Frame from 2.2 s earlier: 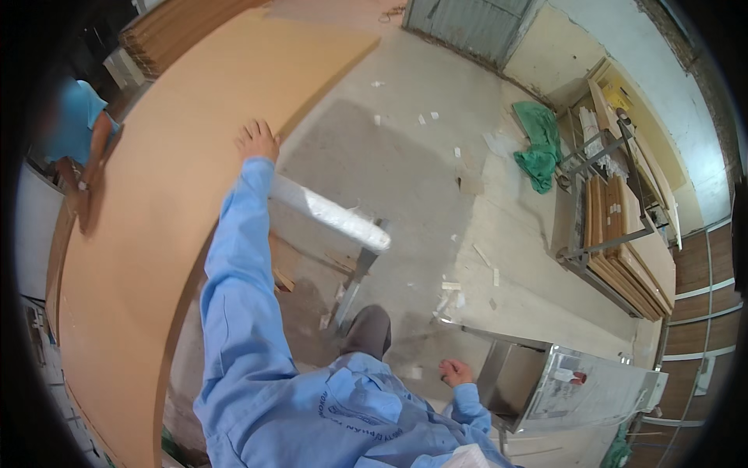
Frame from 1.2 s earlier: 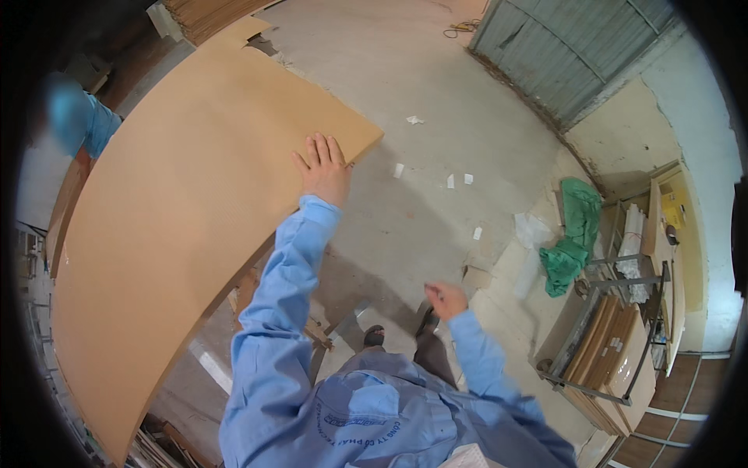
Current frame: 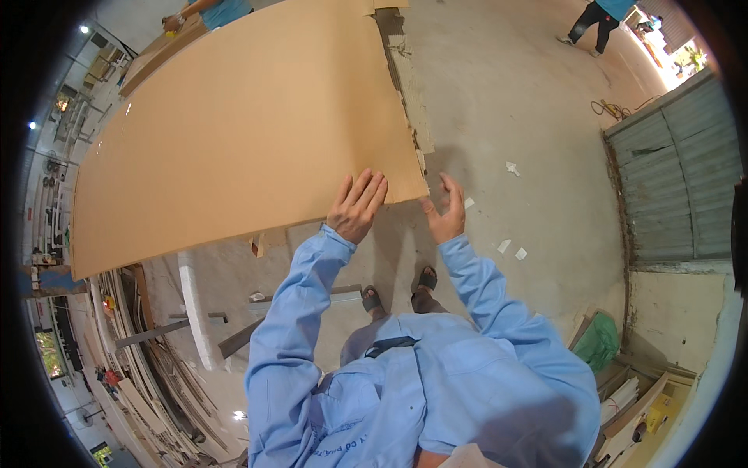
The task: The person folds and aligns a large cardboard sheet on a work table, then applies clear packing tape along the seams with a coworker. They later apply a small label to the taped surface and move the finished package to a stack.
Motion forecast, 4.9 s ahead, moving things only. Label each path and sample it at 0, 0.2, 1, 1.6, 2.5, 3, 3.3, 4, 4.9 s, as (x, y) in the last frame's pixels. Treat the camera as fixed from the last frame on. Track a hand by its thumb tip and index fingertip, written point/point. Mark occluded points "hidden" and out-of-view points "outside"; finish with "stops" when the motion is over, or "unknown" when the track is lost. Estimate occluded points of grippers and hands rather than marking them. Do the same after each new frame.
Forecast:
large brown cardboard sheet: (234, 140) (234, 139) (239, 140) (254, 142) (293, 126) (281, 132) (280, 135) (293, 120) (264, 95)
left hand: (374, 198)/(383, 182) (374, 198)/(382, 181) (375, 201)/(385, 174) (382, 215)/(385, 199) (371, 211)/(375, 196) (372, 202)/(374, 186) (381, 193)/(380, 183) (376, 194)/(386, 187) (362, 200)/(357, 196)
right hand: (416, 198)/(426, 184) (408, 195)/(391, 200) (397, 205)/(400, 195) (417, 201)/(419, 205) (418, 204)/(414, 213) (399, 195)/(380, 184) (403, 189)/(385, 184) (434, 200)/(418, 194) (386, 140)/(379, 147)

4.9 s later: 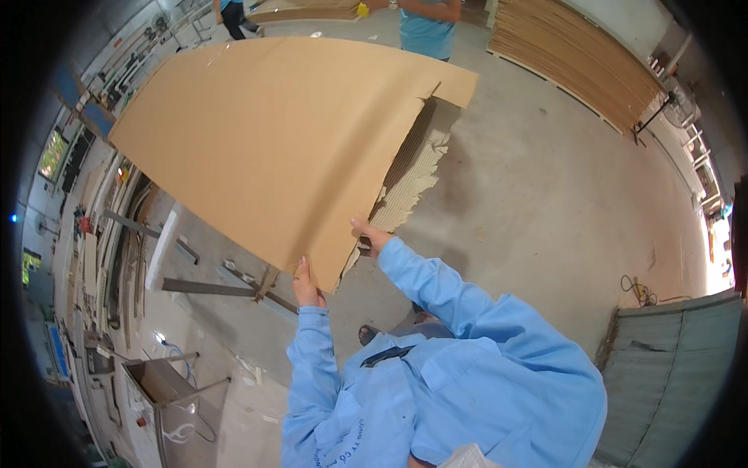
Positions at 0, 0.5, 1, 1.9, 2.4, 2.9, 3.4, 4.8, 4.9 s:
large brown cardboard sheet: (280, 135) (272, 127) (259, 124) (267, 123) (269, 124) (275, 124) stops
left hand: (303, 261)/(306, 254) (289, 259)/(297, 249) (294, 255)/(296, 251) (294, 256)/(299, 253) (292, 258)/(297, 253) (291, 259)/(296, 252) (288, 260)/(294, 252) (296, 260)/(297, 253) (296, 260)/(297, 252)
right hand: (351, 226)/(350, 227) (358, 230)/(360, 230) (359, 227)/(358, 227) (420, 267)/(416, 269) (423, 269)/(419, 270) (423, 271)/(418, 272) (423, 272)/(418, 274) (401, 278)/(398, 275) (403, 281)/(400, 279)

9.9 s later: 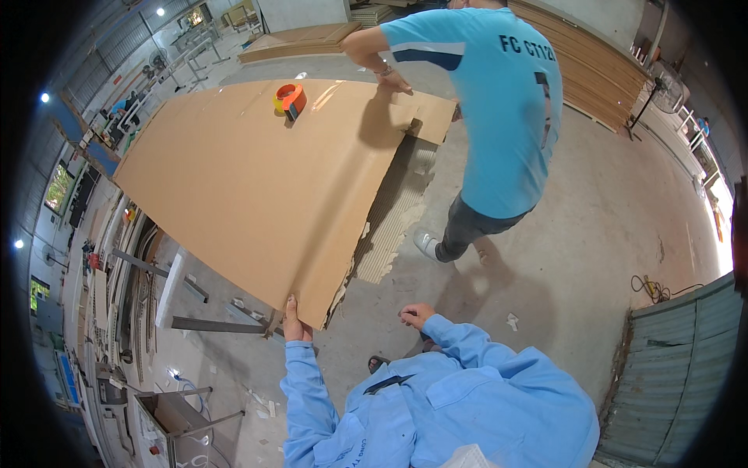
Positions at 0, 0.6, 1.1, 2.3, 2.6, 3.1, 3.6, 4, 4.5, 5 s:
large brown cardboard sheet: (275, 171) (258, 191) (253, 176) (262, 179) stops
right hand: (403, 316)/(400, 317) (404, 317)/(402, 318) (404, 318)/(402, 320) (401, 329)/(399, 329) (404, 328)/(403, 329) (406, 329)/(404, 330) (408, 330)/(406, 329) (407, 330)/(405, 331) (405, 331)/(403, 330) (364, 310)/(339, 294)

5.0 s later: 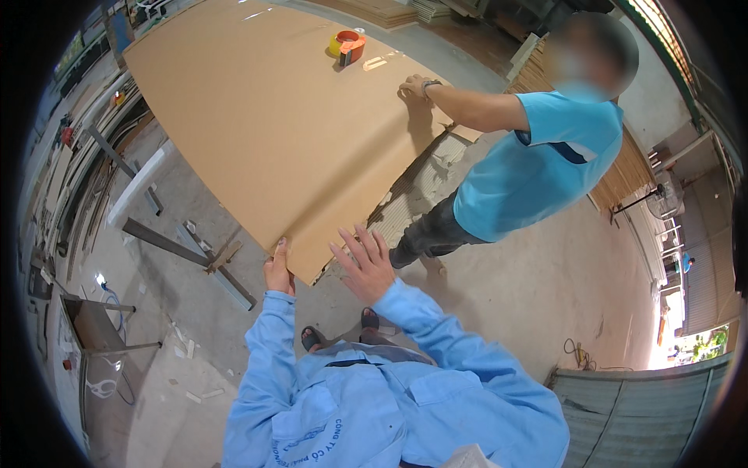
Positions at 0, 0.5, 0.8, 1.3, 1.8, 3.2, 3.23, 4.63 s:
large brown cardboard sheet: (292, 105) (263, 115) (248, 125) (256, 138) (265, 144) (278, 89) (278, 87) (255, 108)
left hand: (282, 242)/(288, 239) (283, 251)/(286, 252) (294, 247)/(274, 224) (285, 237)/(267, 226) (279, 236)/(247, 228) (251, 220)/(252, 219) (250, 220)/(252, 219) (267, 232)/(269, 236)
right hand: (352, 276)/(338, 251) (318, 234)/(312, 233) (310, 213)/(302, 214) (283, 214)/(273, 206) (276, 218)/(271, 215) (298, 173)/(308, 143) (298, 173)/(308, 144) (295, 198)/(296, 199)

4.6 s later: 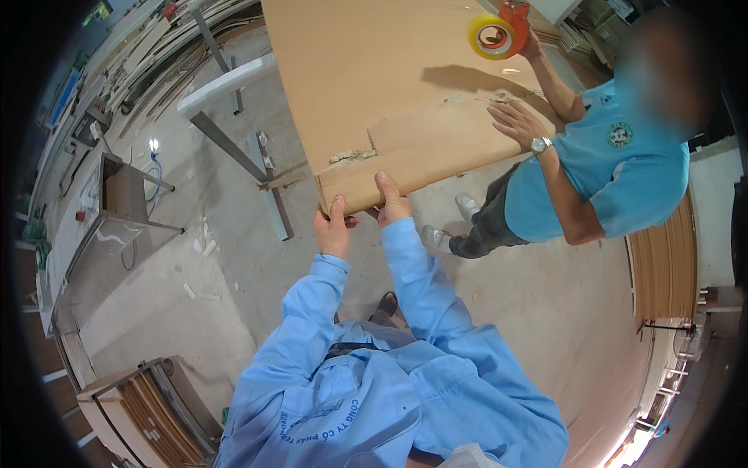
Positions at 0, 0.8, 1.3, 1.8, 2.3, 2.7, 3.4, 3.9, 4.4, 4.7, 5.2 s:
large brown cardboard sheet: (380, 64) (376, 54) (360, 55) (374, 57) (376, 56) (377, 56) (375, 54) (377, 56) (388, 52) (400, 49) (402, 47)
left hand: (338, 196)/(339, 199) (335, 196)/(339, 198) (338, 197)/(342, 197) (340, 198)/(345, 196) (345, 199)/(342, 197) (338, 199)/(346, 200) (341, 200)/(344, 197) (342, 183)/(319, 170) (340, 184)/(317, 157) (334, 182)/(315, 157) (332, 182)/(314, 156)
right hand: (383, 176)/(382, 174) (394, 181)/(387, 183) (400, 183)/(390, 184) (396, 173)/(390, 172) (401, 180)/(397, 175) (415, 184)/(402, 173) (406, 183)/(396, 180) (398, 183)/(390, 185) (394, 184)/(387, 185) stops

